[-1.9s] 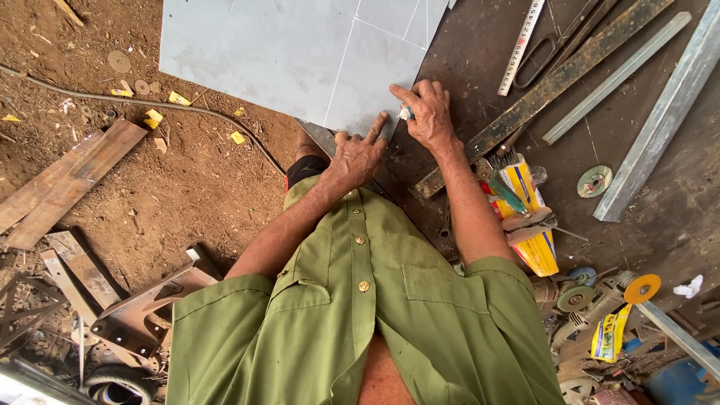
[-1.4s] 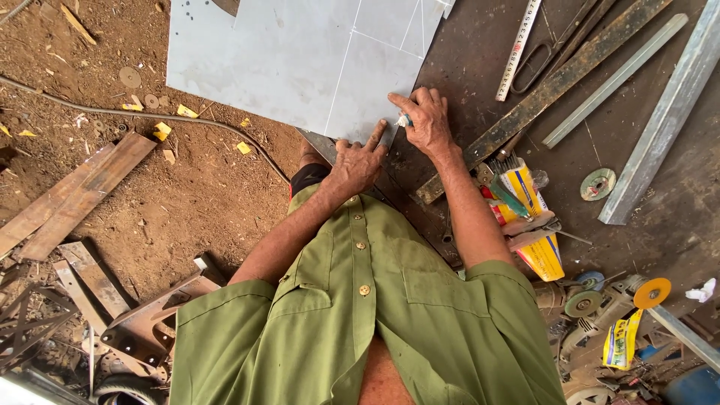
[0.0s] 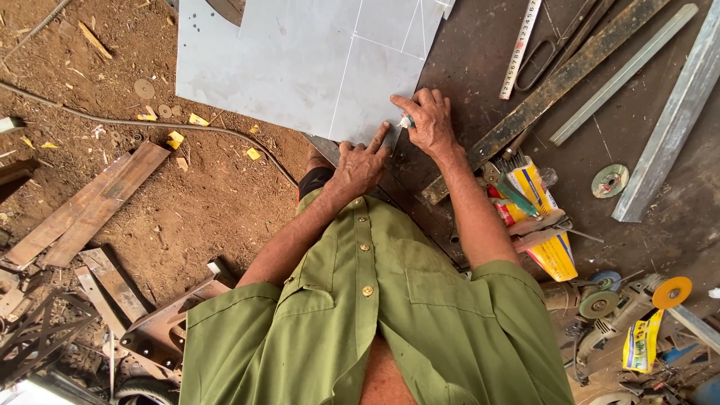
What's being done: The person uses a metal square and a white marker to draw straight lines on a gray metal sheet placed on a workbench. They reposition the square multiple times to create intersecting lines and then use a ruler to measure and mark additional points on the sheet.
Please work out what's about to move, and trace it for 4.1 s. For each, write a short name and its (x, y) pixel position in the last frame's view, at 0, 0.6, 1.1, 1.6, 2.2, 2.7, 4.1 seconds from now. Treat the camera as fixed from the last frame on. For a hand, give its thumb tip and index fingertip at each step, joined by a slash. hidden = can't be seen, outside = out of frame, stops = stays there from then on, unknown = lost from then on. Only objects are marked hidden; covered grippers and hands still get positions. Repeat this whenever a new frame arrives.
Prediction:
white marker with blue body: (406, 121) (406, 121) (404, 184) (385, 195) (387, 192) (380, 178) (339, 153)
gray metal sheet: (315, 56) (315, 56) (315, 56) (298, 47) (301, 58) (303, 58) (305, 50)
left hand: (377, 167)/(387, 149) (378, 175)/(381, 157) (234, 128)/(233, 120) (234, 108)/(231, 108) (235, 103)/(233, 104) (255, 110)/(253, 111) (261, 112)/(260, 113)
right hand: (404, 115)/(393, 98) (403, 117)/(393, 100) (394, 177)/(393, 171) (375, 189)/(379, 183) (376, 188)/(378, 182) (370, 170)/(368, 156) (341, 157)/(328, 122)

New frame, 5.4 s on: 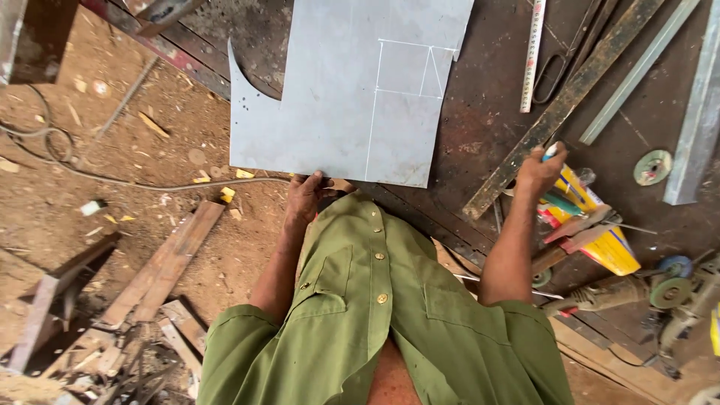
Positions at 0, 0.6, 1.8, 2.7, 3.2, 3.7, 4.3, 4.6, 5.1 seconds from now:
white marker with blue body: (551, 151) (595, 168) (488, 270) (400, 220) (387, 214) (387, 224) (569, 178) (609, 142) (582, 66)
gray metal sheet: (353, 90) (364, 100) (371, 79) (385, 92) (385, 92) (385, 92) (376, 91) (371, 87) (387, 115)
rusty L-shaped metal square: (568, 104) (604, 119) (537, 173) (383, 145) (380, 129) (375, 137) (573, 139) (613, 122) (634, 104)
white measuring tape: (533, 54) (533, 54) (533, 54) (533, 54) (533, 54) (533, 54) (533, 54) (533, 54) outside
left hand: (320, 173)/(315, 172) (322, 183)/(319, 179) (316, 133)/(319, 123) (318, 129)/(319, 100) (380, 108)/(378, 77) (375, 103)/(373, 79) (328, 177)/(345, 159) (295, 165)/(323, 141) (352, 181)/(343, 178)
right hand: (542, 147)/(560, 141) (575, 146)/(578, 150) (469, 241)/(473, 249) (384, 213)/(387, 212) (378, 201)/(379, 201) (379, 207)/(378, 208) (562, 158)/(565, 167) (604, 143)/(630, 133) (577, 72)/(597, 61)

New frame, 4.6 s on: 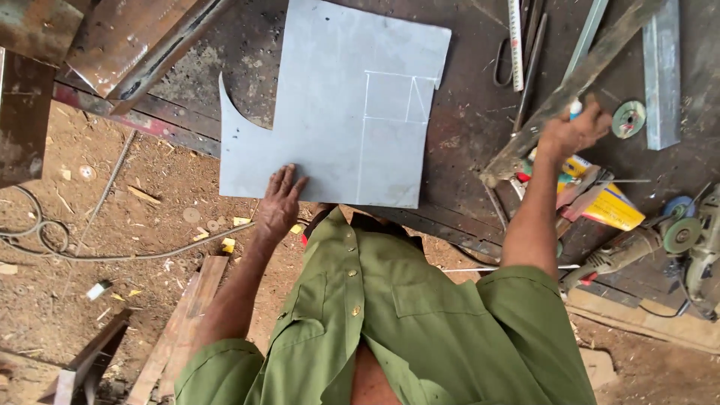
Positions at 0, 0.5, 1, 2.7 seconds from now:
white marker with blue body: (575, 109) (530, 48) (519, 47) (429, 62)
gray metal sheet: (340, 113) (360, 135) (369, 147) (369, 147)
rusty L-shaped metal square: (574, 90) (588, 69) stops
white measuring tape: (516, 44) outside (526, 12) (391, 96)
left hand: (285, 203)/(307, 174) (343, 205)/(334, 203) (301, 194)/(291, 197) (341, 118)/(343, 122)
right hand: (571, 111)/(592, 97) (527, 54)/(542, 39) (507, 50)/(517, 41) (421, 68)/(413, 49)

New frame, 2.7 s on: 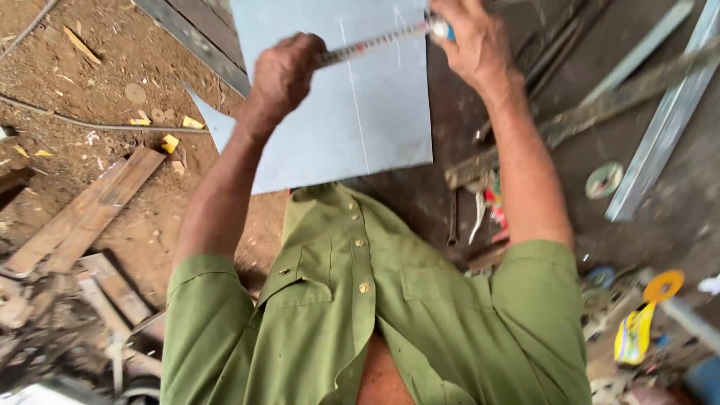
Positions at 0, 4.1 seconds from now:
white marker with blue body: (441, 29) (473, 25)
right hand: (430, 33)/(431, 4) (460, 31)/(471, 18)

